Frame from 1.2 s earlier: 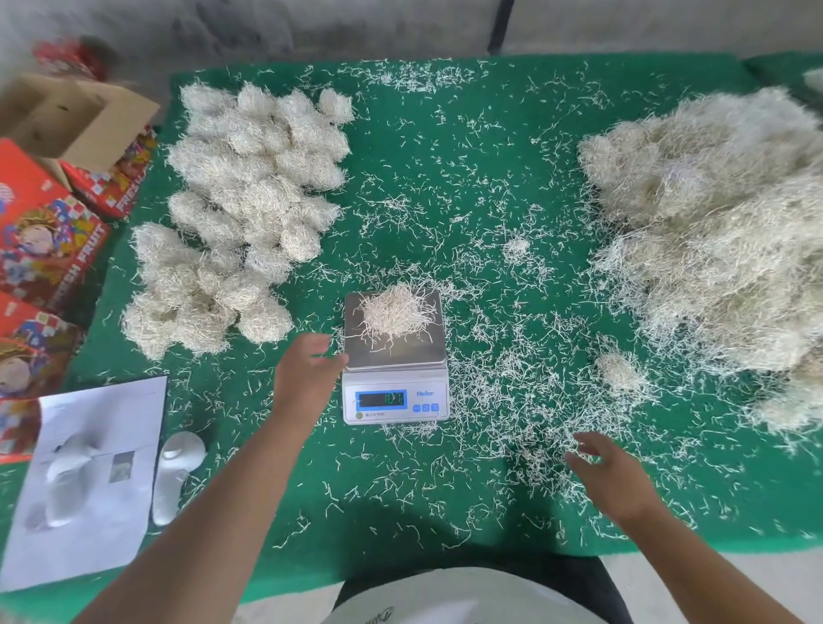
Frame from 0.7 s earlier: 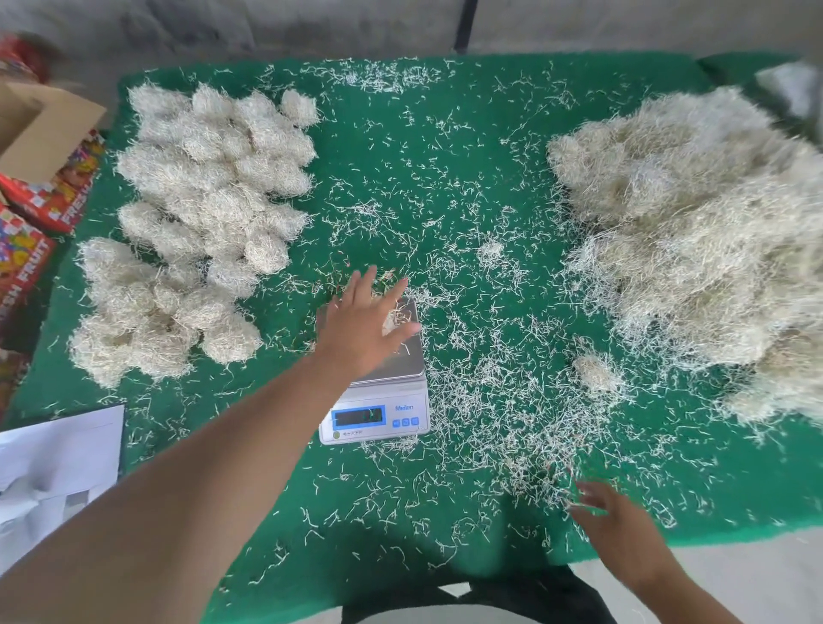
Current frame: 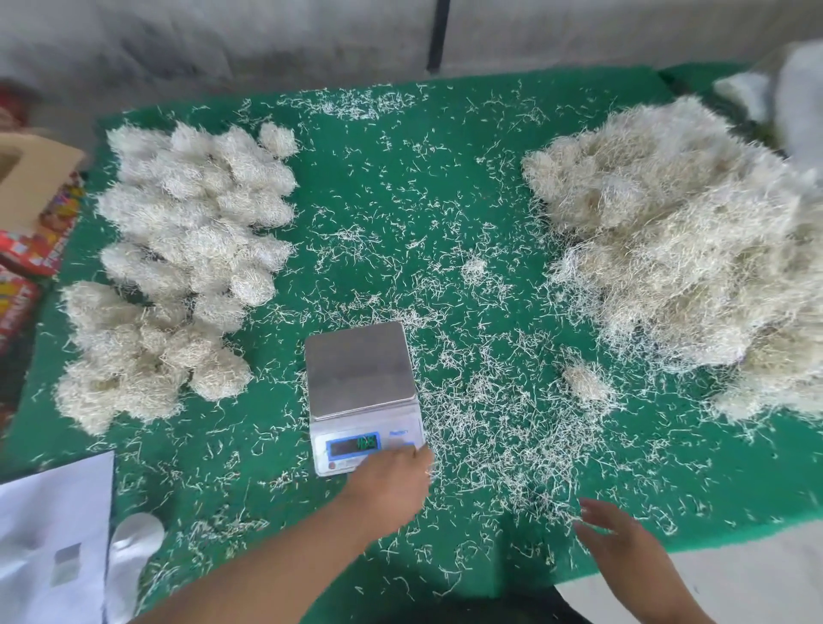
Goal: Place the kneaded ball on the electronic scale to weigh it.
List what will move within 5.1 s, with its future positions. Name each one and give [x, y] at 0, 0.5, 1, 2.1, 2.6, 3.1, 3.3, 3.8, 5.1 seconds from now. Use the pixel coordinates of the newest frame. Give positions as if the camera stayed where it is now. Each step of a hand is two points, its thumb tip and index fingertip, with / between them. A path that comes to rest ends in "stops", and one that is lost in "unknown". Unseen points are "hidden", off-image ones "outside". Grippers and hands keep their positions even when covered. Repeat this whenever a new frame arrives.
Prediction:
ball of white shredded strands: [419, 387] [461, 410] hidden [502, 380] [471, 438] [480, 445] [483, 448] [491, 455] [372, 363]
left hand: [412, 471]/[418, 455] [449, 385]/[473, 410] [578, 373]/[530, 321] [533, 354]/[526, 340] [494, 413]/[515, 396] [592, 410]/[656, 426] [622, 396]/[573, 360] [475, 406]/[472, 454] [298, 371]/[300, 365]
right hand: [570, 528]/[574, 506] [441, 412]/[429, 385] [495, 362]/[478, 381] [696, 443]/[764, 489] [665, 395]/[661, 349] [643, 409]/[609, 446] [573, 411]/[593, 452] [484, 391]/[435, 433] [442, 437]/[432, 451]

